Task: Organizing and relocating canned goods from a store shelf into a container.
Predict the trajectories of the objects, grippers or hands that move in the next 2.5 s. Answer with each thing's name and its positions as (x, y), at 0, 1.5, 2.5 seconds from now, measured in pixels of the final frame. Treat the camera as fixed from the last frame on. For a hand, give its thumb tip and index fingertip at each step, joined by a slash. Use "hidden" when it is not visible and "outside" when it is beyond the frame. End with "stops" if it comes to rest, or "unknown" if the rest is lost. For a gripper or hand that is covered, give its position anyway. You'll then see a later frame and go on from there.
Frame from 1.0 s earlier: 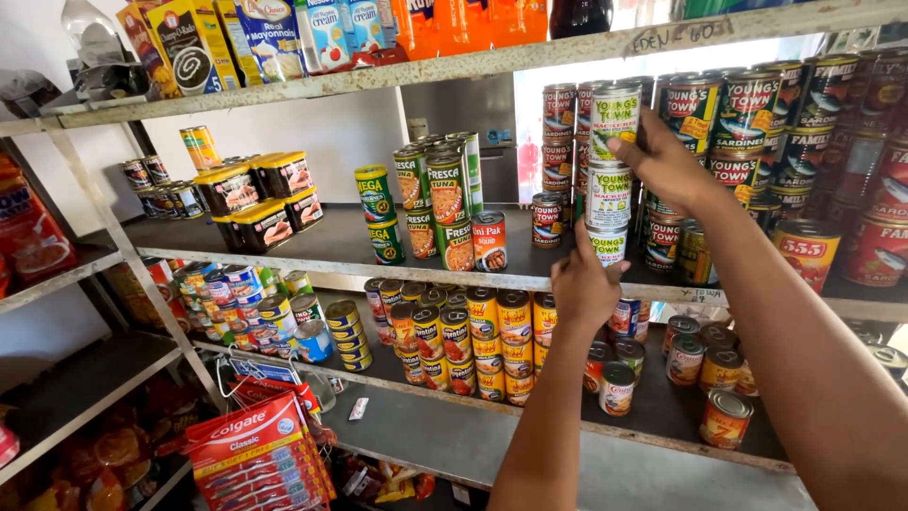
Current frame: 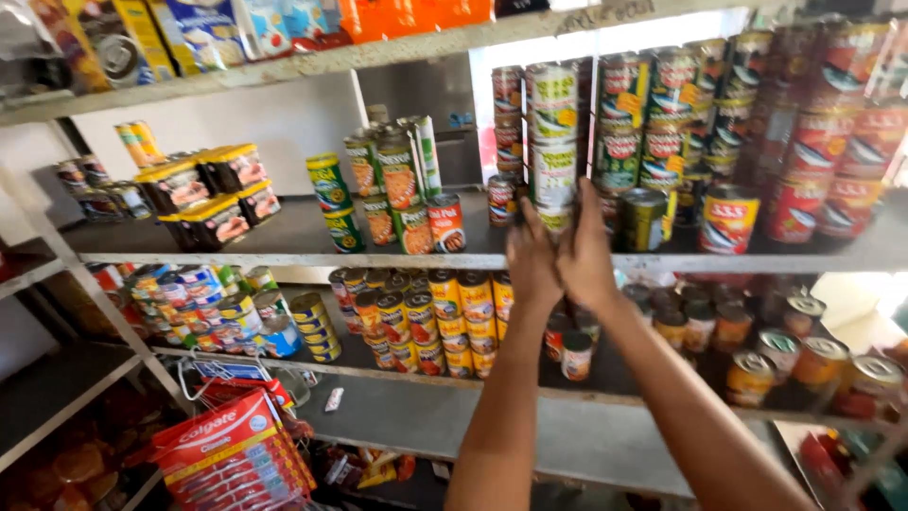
left hand: (569, 231)/(518, 201) outside outside
right hand: (571, 228)/(586, 181) outside outside

